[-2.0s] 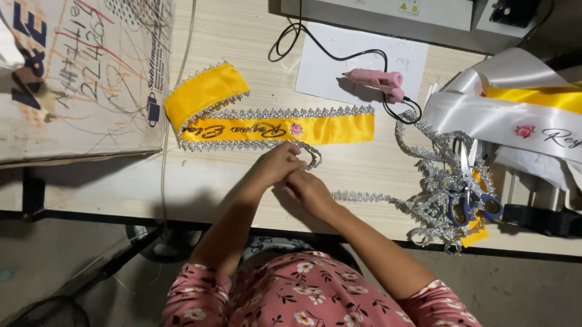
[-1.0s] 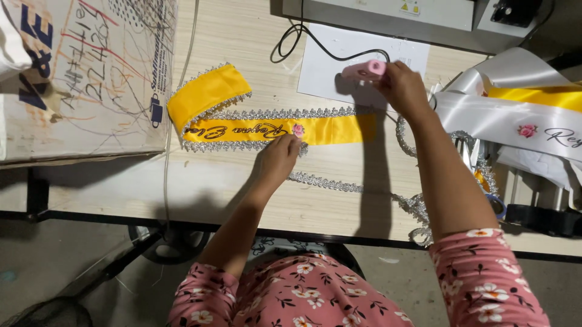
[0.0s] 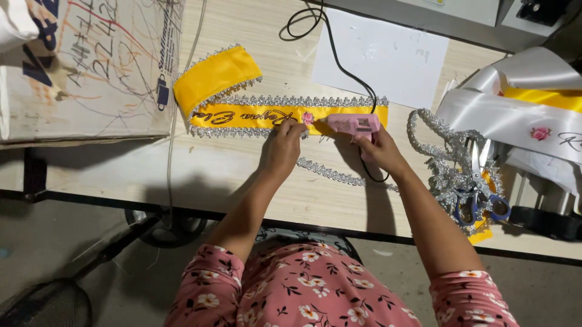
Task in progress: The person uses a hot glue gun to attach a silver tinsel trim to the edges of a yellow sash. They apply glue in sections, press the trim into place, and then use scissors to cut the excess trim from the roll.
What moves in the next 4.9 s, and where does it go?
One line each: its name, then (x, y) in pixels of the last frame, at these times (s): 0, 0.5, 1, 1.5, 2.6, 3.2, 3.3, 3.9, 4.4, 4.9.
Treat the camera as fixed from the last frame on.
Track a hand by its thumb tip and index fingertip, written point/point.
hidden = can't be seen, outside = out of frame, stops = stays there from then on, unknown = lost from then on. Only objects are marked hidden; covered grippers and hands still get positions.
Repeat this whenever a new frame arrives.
pink hot glue gun: (354, 124) (353, 129) (341, 126) (342, 125) (336, 122) (341, 121) (342, 121) (352, 122) (358, 122) (366, 127)
right hand: (358, 137)/(360, 125) (355, 139)/(357, 131) (345, 137)/(350, 128) (345, 135)/(351, 126) (339, 134)/(351, 124) (345, 133)/(357, 123) (347, 133)/(358, 123) (355, 134)/(365, 126) (361, 134)/(371, 125) (370, 137)/(380, 132)

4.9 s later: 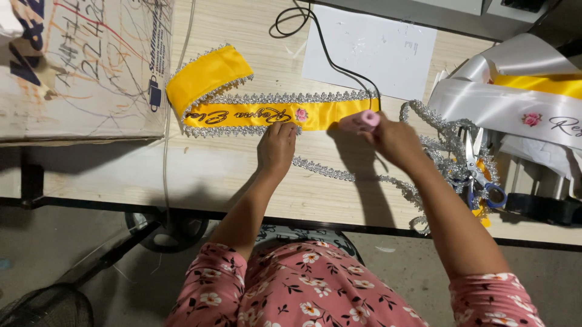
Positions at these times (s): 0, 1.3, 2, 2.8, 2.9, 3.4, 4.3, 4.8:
pink hot glue gun: (361, 122) (439, 56) (439, 53) (457, 57) (459, 55) (474, 55) (339, 113) (330, 110)
long translucent glue stick: hidden hidden outside outside outside (549, 94) (403, 75) (393, 70)
silver tinsel trim: (329, 172) (362, 177) (409, 182) (409, 182) (409, 182) (409, 182) (326, 180) (319, 178)
left hand: (295, 131)/(293, 127) (302, 137)/(296, 121) (459, 87)/(432, 76) (456, 98)/(447, 85) (457, 98)/(449, 82) (468, 104)/(460, 86) (287, 129)/(284, 129) (287, 124)/(284, 124)
right hand: (365, 132)/(375, 126) (493, 149)/(500, 148) outside outside outside (532, 86)/(538, 71) (344, 120)/(343, 122) (333, 119)/(334, 121)

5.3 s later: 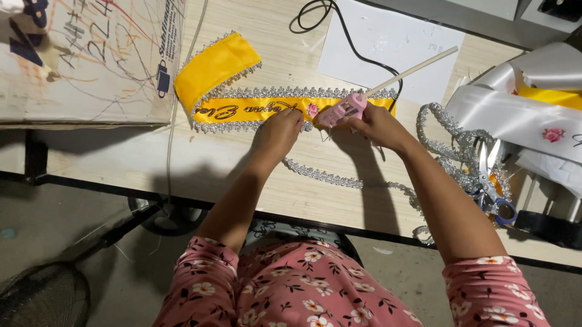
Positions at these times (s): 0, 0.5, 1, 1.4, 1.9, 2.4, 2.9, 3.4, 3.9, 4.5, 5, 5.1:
pink hot glue gun: (344, 110) (351, 110) (361, 112) (369, 114) (379, 116) (389, 116) (391, 120) (446, 75) (434, 67) stops
long translucent glue stick: (411, 71) (419, 73) (433, 77) (442, 79) (453, 84) (467, 86) (464, 97) (512, 122) (509, 90) stops
silver tinsel trim: (329, 178) (330, 177) (331, 177) (331, 178) (331, 178) (331, 178) (331, 177) (336, 180) (339, 179) (314, 163) (351, 140) (352, 138)
left hand: (302, 122)/(299, 122) (302, 122)/(301, 122) (301, 124)/(301, 125) (299, 125)/(299, 126) (299, 127)/(299, 127) (298, 126)/(298, 126) (298, 127)/(297, 125) (298, 130)/(298, 129) (301, 133)/(298, 123) (310, 133)/(311, 131) (302, 145)/(314, 128) (302, 145)/(315, 128)
right hand: (347, 120)/(346, 119) (354, 121)/(357, 121) (363, 123)/(368, 127) (372, 125)/(376, 129) (382, 127)/(386, 128) (392, 127)/(395, 128) (392, 133)/(398, 135) (440, 91)/(448, 76) (435, 87)/(449, 68) (314, 148)/(307, 151) (369, 145)/(368, 145) (372, 141)/(372, 142)

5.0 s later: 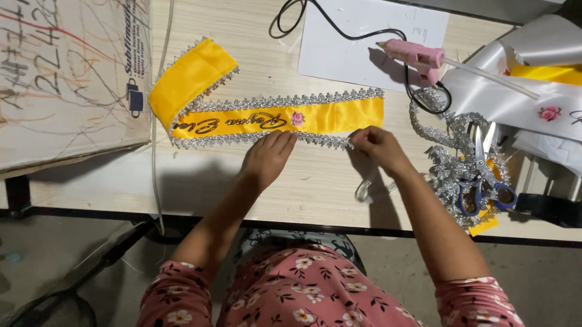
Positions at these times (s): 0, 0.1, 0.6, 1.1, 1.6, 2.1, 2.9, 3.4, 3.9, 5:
silver tinsel trim: (333, 141) (334, 138) (336, 133) (336, 132) (336, 132) (335, 134) (332, 136) (348, 136) stops
left hand: (283, 151)/(293, 133) (283, 151)/(294, 133) (284, 152)/(297, 132) (286, 151)/(298, 132) (284, 150)/(297, 132) (284, 152)/(297, 133) (289, 153)/(301, 135) (292, 153)/(303, 134) stops
right hand: (354, 142)/(353, 142) (356, 139)/(357, 138) (359, 128)/(365, 128) (357, 127)/(364, 128) (356, 128)/(362, 126) (358, 127)/(362, 124) (355, 139)/(354, 130) (313, 155)/(317, 136) (336, 152)/(343, 134) (333, 153)/(337, 135)

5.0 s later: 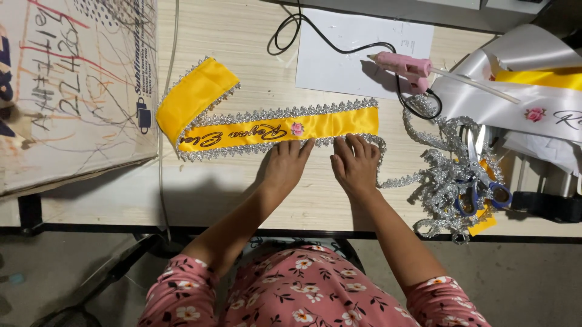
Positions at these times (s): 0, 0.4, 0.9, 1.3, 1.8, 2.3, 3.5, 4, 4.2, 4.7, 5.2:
silver tinsel trim: (353, 138) (354, 138) (356, 137) (361, 136) (361, 136) (359, 134) (343, 140) (361, 135) (364, 134) (370, 137) (356, 155)
yellow satin sash with lettering: (256, 133) (256, 133) (256, 133) (256, 133) (256, 133) (256, 133) (256, 133) (256, 133) (256, 133) (257, 125) (237, 116)
left hand: (297, 157)/(310, 137) (294, 145)/(300, 130) (305, 167)/(309, 166) (369, 240)/(374, 233) (328, 137)/(330, 111) (348, 172)/(359, 149) (333, 180)/(332, 161) (318, 185)/(321, 174) (236, 150)/(224, 140) (175, 131)/(171, 129) (176, 129)/(154, 127)
right hand: (335, 156)/(339, 139) (338, 154)/(342, 137) (345, 154)/(350, 138) (333, 150)/(330, 135) (335, 118)/(325, 115) (377, 111)/(363, 121) (337, 139)/(336, 132) (397, 134)/(392, 150) (391, 140)/(395, 140) (338, 146)/(345, 126) (383, 144)/(390, 150)

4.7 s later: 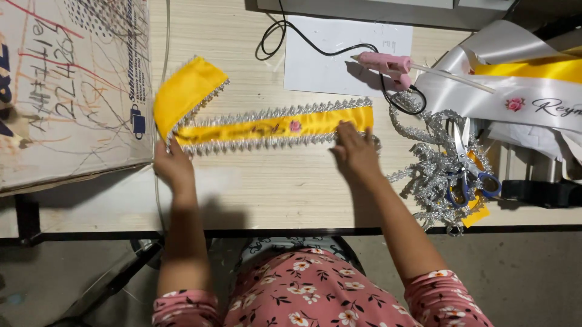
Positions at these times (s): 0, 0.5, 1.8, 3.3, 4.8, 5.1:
pink hot glue gun: (387, 64) (387, 64) (387, 64) (400, 59) (352, 117) (354, 117)
long translucent glue stick: (453, 78) (453, 78) (453, 78) (447, 106) (413, 80) (415, 80)
silver tinsel trim: (364, 137) (351, 156) (345, 139) (347, 171) (344, 165) (343, 166)
yellow satin sash with lettering: (254, 130) (234, 122) (231, 118) stops
left hand: (173, 139)/(170, 137) (175, 136)/(152, 136) (330, 141)/(326, 139) (326, 133)/(324, 126) (317, 129)/(315, 128) (317, 128)/(315, 128)
right hand: (334, 147)/(339, 127) (377, 144)/(384, 149) (357, 145)/(360, 141) (397, 81)/(404, 70) (356, 129)/(362, 124) (359, 129)/(365, 124)

